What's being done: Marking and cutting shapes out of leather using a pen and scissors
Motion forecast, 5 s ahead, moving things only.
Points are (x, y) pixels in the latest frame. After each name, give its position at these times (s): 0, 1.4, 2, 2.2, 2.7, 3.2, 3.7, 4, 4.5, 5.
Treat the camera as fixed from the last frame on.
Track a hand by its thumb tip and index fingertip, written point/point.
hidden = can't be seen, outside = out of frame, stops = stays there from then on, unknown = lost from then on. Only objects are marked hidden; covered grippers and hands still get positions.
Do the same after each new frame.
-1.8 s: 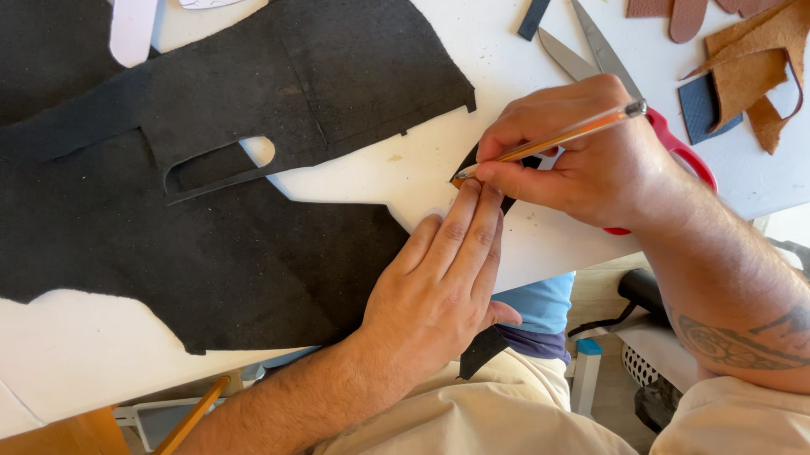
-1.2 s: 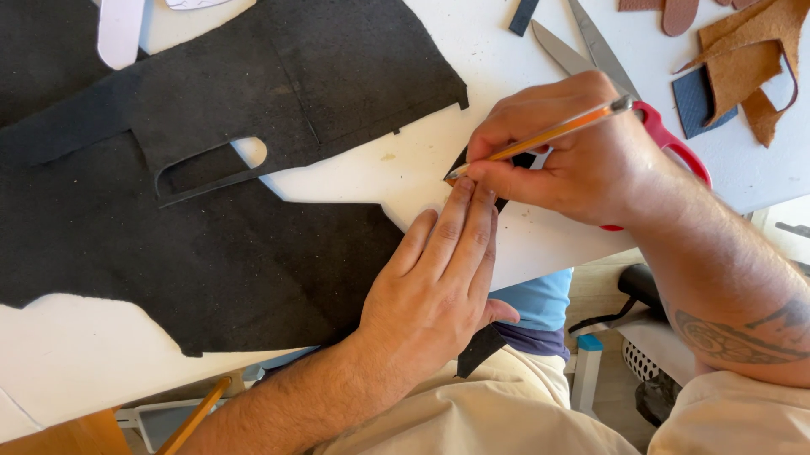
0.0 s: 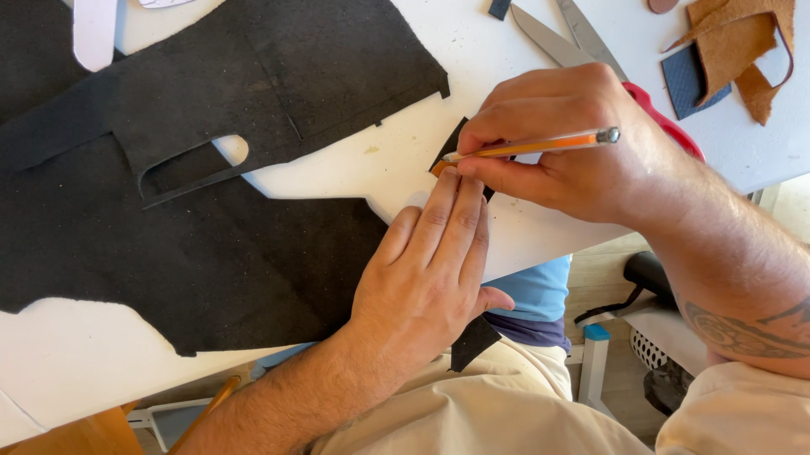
orange ballpoint pen: (532, 145) (498, 149) (500, 152) (502, 156) (515, 177) (532, 184) (546, 179) (548, 179) (543, 183) (550, 143)
left hand: (522, 300)/(478, 197) (526, 298)/(475, 198) (533, 311)/(477, 196) (532, 310)/(476, 195) (512, 288)/(476, 187) (451, 225)/(479, 184) stops
right hand: (453, 158)/(467, 157) (451, 160)/(463, 147) (461, 156)/(485, 151) (468, 162)/(488, 152) (471, 188)/(488, 176) (477, 200)/(491, 189) (482, 200)/(495, 188) (480, 205)/(491, 191) (482, 207)/(492, 192) (484, 169)/(508, 169)

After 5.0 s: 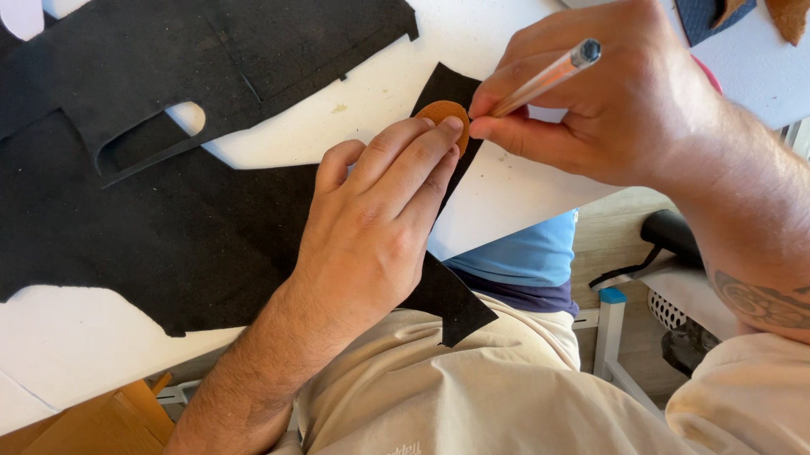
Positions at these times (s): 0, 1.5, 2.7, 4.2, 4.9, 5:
orange ballpoint pen: (538, 83) (564, 30) (493, 47) stops
red-handled scissors: (699, 70) hidden (629, 53) (509, 335) (505, 298) (505, 296)
small black leather piece: (448, 94) (448, 94) (448, 94) (420, 328) (477, 284) (478, 279)
left hand: (436, 182)/(459, 142) (459, 205)/(462, 146) (402, 135)/(398, 117) (383, 354)/(386, 355) (483, 309)/(464, 307) (484, 306)/(466, 307)
right hand: (464, 120)/(491, 118) (461, 66)/(473, 71) (619, 134)/(670, 85) (507, 411)/(483, 323) (497, 346)/(502, 320) (498, 340)/(505, 319)

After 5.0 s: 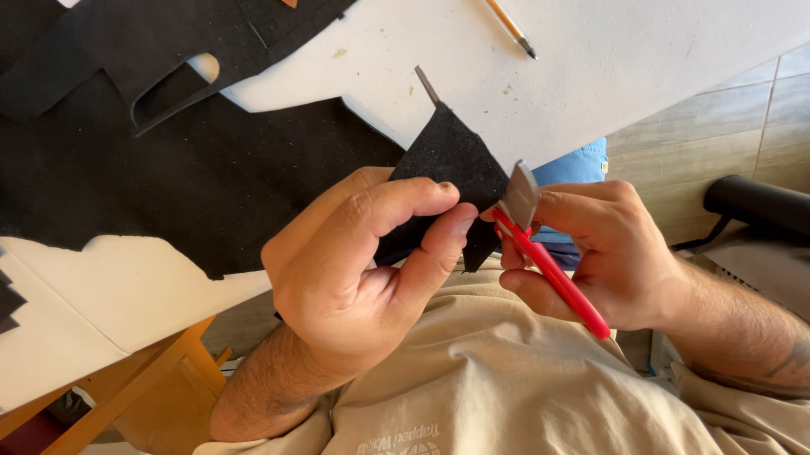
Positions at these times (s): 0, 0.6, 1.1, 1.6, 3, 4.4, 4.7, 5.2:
red-handled scissors: (508, 222) (517, 221) (522, 224) (521, 227) (562, 211) (518, 226) (514, 215) (515, 210)
small black leather piece: (449, 164) (464, 158) (467, 157) (454, 162) (607, 65) (490, 97) (494, 118) (494, 118)
left hand: (463, 201)/(441, 197) (477, 192)/(459, 190) (475, 190)/(461, 186) (461, 195)/(403, 159) (585, 94)/(554, 173) (486, 125)/(467, 208) (487, 148)/(442, 202) (491, 151)/(454, 202)
right hand: (500, 266)/(508, 245) (506, 262)/(512, 225) (510, 254)/(511, 213) (509, 256)/(514, 234) (563, 252)/(545, 248) (516, 267)/(505, 251) (507, 256)/(509, 244) (505, 243)/(493, 214)

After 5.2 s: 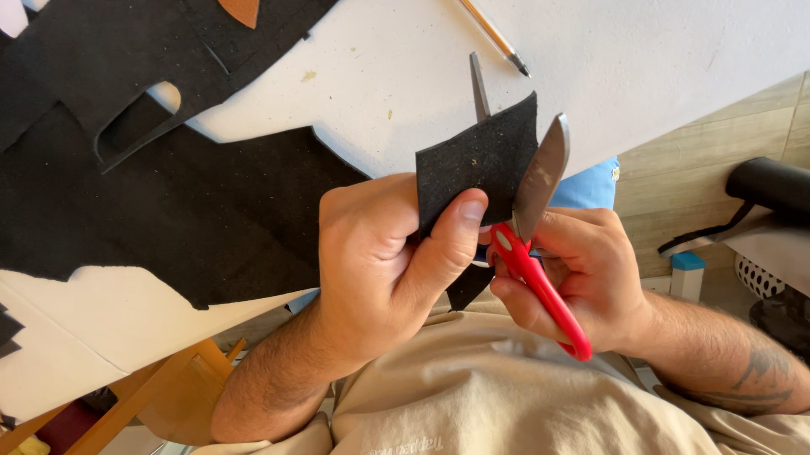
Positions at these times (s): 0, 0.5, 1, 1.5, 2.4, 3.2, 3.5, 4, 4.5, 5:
red-handled scissors: (510, 241) (512, 245) (511, 251) (523, 241) (522, 248) (526, 235) (531, 245) (510, 240) (511, 234) (519, 240)
small black leather piece: (475, 164) (475, 167) (473, 178) (477, 182) (463, 192) (476, 181) (459, 202) (429, 183) (441, 196) (425, 222)
left hand: (472, 202)/(435, 250) (474, 205)/(432, 249) (465, 210)/(417, 258) (469, 211)/(418, 260) (463, 246)/(422, 259) (461, 213)/(435, 248) (451, 229)/(416, 256) (421, 208)/(422, 254) (430, 219)/(401, 254) (418, 237)/(381, 270)
right hand: (498, 281)/(487, 243) (497, 275)/(491, 242) (497, 272)/(500, 256) (501, 266)/(526, 254) (501, 271)/(535, 273) (502, 265)/(548, 262) (513, 265)/(528, 246) (490, 264)/(550, 278) (488, 267)/(542, 267) (503, 270)/(507, 231)

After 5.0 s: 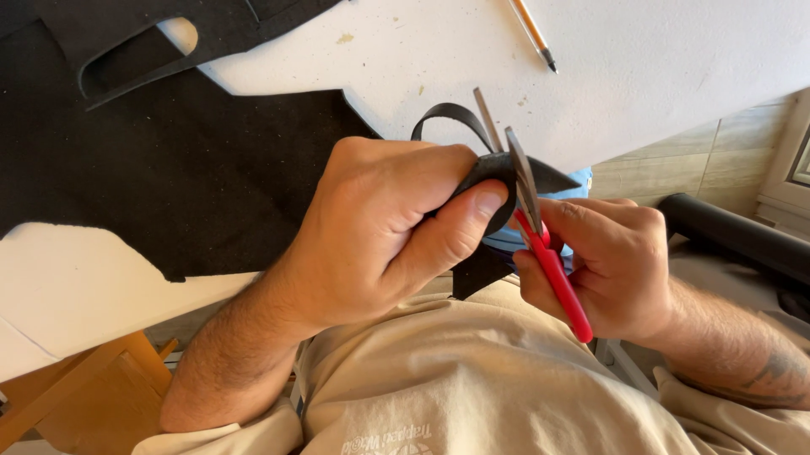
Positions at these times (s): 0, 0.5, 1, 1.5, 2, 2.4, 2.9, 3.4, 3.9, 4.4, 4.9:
red-handled scissors: (532, 225) (529, 227) (529, 216) (530, 208) (522, 198) (517, 187) (588, 126) (786, 76) (664, 76) outside (680, 51)
small black leather piece: (496, 177) (502, 181) (482, 190) (475, 187) (463, 183) (456, 181) (382, 115) (332, 70) (478, 131) (543, 132) (509, 118)
left hand: (494, 188)/(437, 227) (497, 182)/(462, 220) (480, 184)/(452, 219) (472, 180)/(456, 215) (460, 176)/(444, 209) (450, 174)/(455, 209) (366, 101)/(377, 157) (192, 57)/(373, 12) (454, 152)/(448, 35) (517, 180)/(537, 69) (529, 146)/(500, 21)
right hand: (515, 252)/(519, 217) (511, 262)/(531, 245) (522, 239)/(543, 236) (515, 227)/(535, 218) (496, 226)/(529, 204) (503, 211)/(541, 216) (544, 171)/(577, 167) (682, 129)/(724, 80) (538, 169)/(579, 75) (570, 116)/(579, 36) (549, 128)/(595, 46)

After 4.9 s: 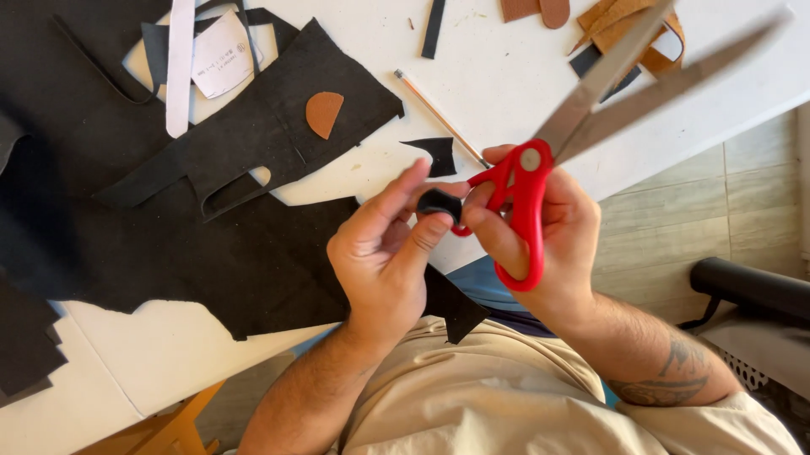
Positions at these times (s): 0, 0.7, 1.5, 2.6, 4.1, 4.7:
red-handled scissors: (532, 161) (526, 175) (526, 187) (518, 168) (485, 236) (477, 244)
small black leather piece: (439, 205) (435, 208) (432, 212) (427, 206) (406, 266) (413, 271)
left hand: (448, 219)/(419, 160) (444, 219)/(423, 192) (429, 223)/(407, 205) (423, 215)/(411, 201) (418, 259)/(404, 255) (424, 269)/(408, 270)
right hand: (469, 208)/(487, 162) (450, 223)/(486, 159) (443, 228)/(488, 162) (443, 214)/(479, 163) (481, 249)/(469, 218) (476, 245)/(469, 219)

